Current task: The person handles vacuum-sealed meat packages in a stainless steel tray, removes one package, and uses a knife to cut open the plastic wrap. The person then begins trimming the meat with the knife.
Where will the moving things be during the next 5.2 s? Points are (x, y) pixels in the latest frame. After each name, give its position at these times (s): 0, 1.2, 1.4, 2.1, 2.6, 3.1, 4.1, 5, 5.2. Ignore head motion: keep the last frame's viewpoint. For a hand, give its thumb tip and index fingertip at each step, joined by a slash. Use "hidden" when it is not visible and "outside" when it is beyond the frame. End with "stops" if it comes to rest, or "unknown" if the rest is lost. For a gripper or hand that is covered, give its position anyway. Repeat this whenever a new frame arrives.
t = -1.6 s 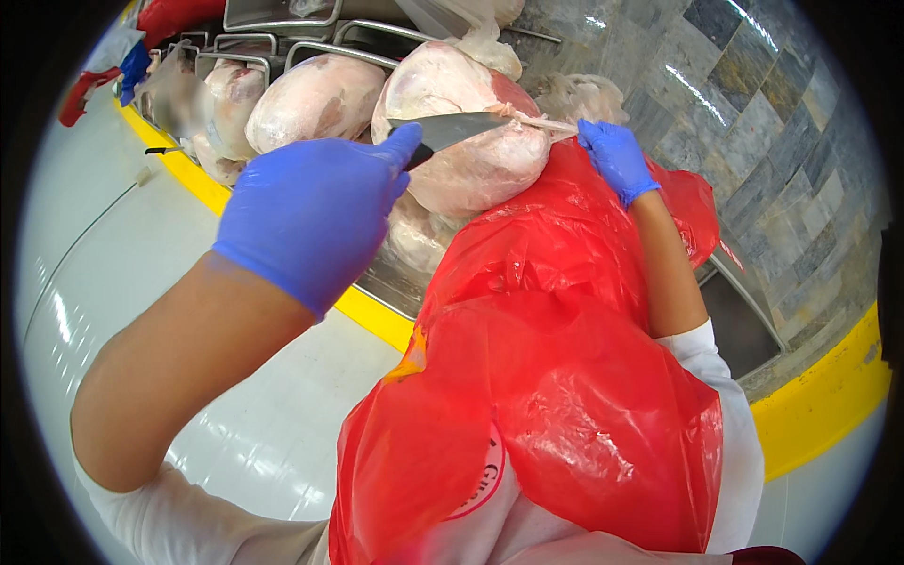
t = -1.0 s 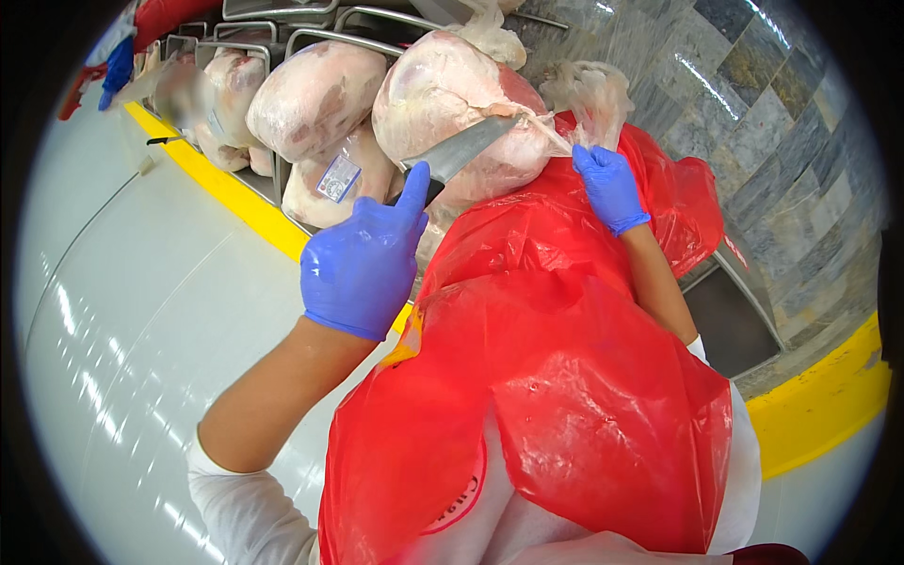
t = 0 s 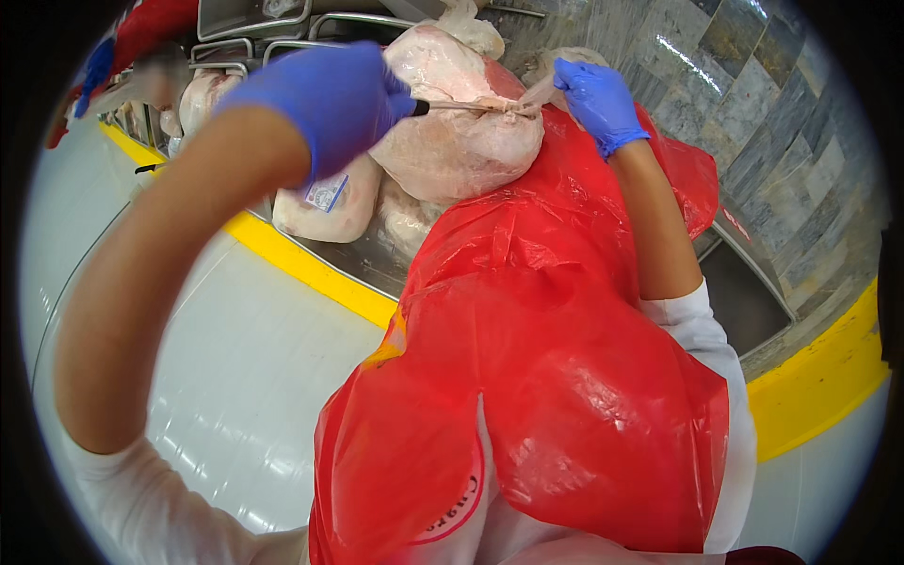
large knife with black handle: (435, 106) (402, 148) (425, 118) (426, 176) (385, 179) (415, 136) (420, 202) (402, 207) (364, 206)
clear plastic wrap: (538, 92) (565, 112) (560, 112) (583, 144) (570, 82) (578, 73) (530, 110) (486, 63) (448, 50)
left hand: (401, 109)/(384, 102) (377, 174)/(382, 136) (395, 150)/(381, 125) (409, 230)/(407, 193) (353, 228)/(355, 186) (378, 155)/(383, 127) (392, 271)/(384, 236) (374, 271)/(362, 235) (345, 277)/(331, 244)
right hand: (555, 70)/(555, 82) (593, 117)/(603, 126) (584, 116)/(584, 119) (619, 161)/(608, 186) (594, 29)/(586, 30) (616, 50)/(615, 50) (528, 119)/(532, 101) (491, 67)/(506, 76) (451, 62)/(470, 66)

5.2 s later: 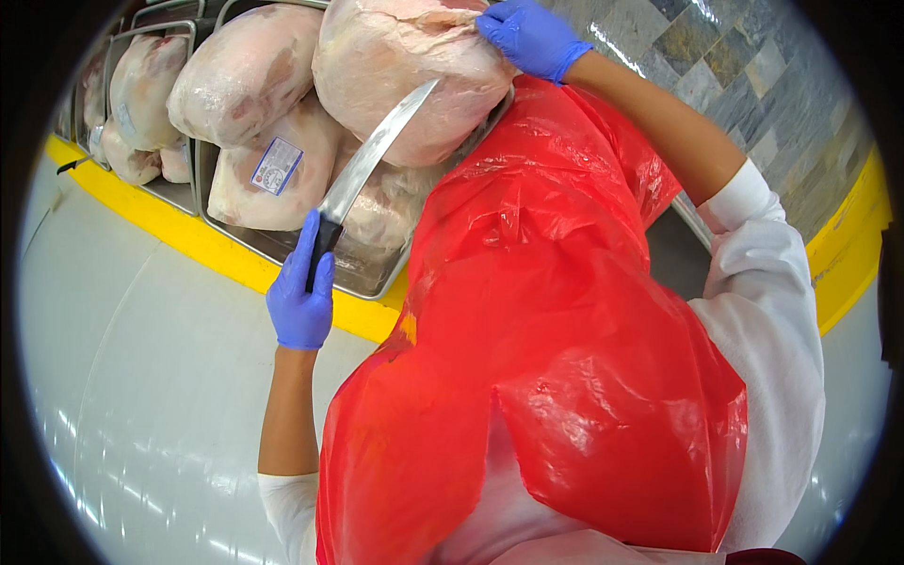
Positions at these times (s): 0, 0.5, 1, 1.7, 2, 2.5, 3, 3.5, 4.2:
large knife with black handle: (356, 169) (337, 111) (373, 48) (479, 104) (466, 115) (473, 115) (441, 111) (445, 106) (468, 90)
clear plastic wrap: (477, 14) outside (541, 47) (598, 97) (603, 100) (597, 114) (604, 97) (603, 100) (603, 91)
left hand: (327, 256)/(313, 215) (315, 219)/(289, 189) (283, 117)/(307, 61) (443, 160)/(454, 110) (428, 177)/(436, 127) (442, 179)/(452, 137) (377, 170)/(399, 115) (381, 160)/(424, 122) (398, 138)/(455, 94)
right hand: (482, 26)/(493, 35) outside (561, 21)/(562, 50) (618, 65)/(607, 79) (626, 75)/(617, 91) (619, 104)/(611, 119) (635, 74)/(620, 74) (631, 77)/(619, 84) (634, 66)/(623, 75)

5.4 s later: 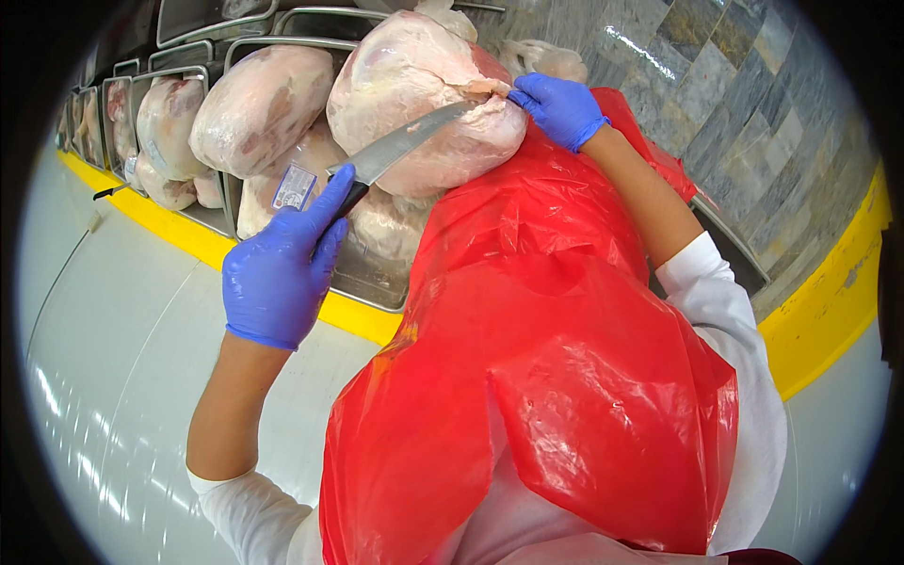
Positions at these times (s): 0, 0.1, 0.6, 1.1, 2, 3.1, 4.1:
large knife with black handle: (381, 154) (387, 155) (420, 114) (413, 142) (413, 119) (381, 116) (416, 124)
clear plastic wrap: (501, 89) (502, 88) (510, 82) (518, 90) (523, 88) (557, 87) (566, 89)
left hand: (337, 229)/(351, 173) (341, 229)/(357, 174) (388, 157)/(405, 122) (393, 195)/(399, 150) (384, 166)/(408, 120) (327, 172)/(361, 110) (368, 186)/(406, 130)
right hand: (515, 99)/(517, 91) (516, 94)/(515, 88) (525, 85)/(518, 80) (525, 102)/(526, 103) (535, 91)/(534, 85) (590, 73)/(585, 80) (600, 61)/(598, 65)

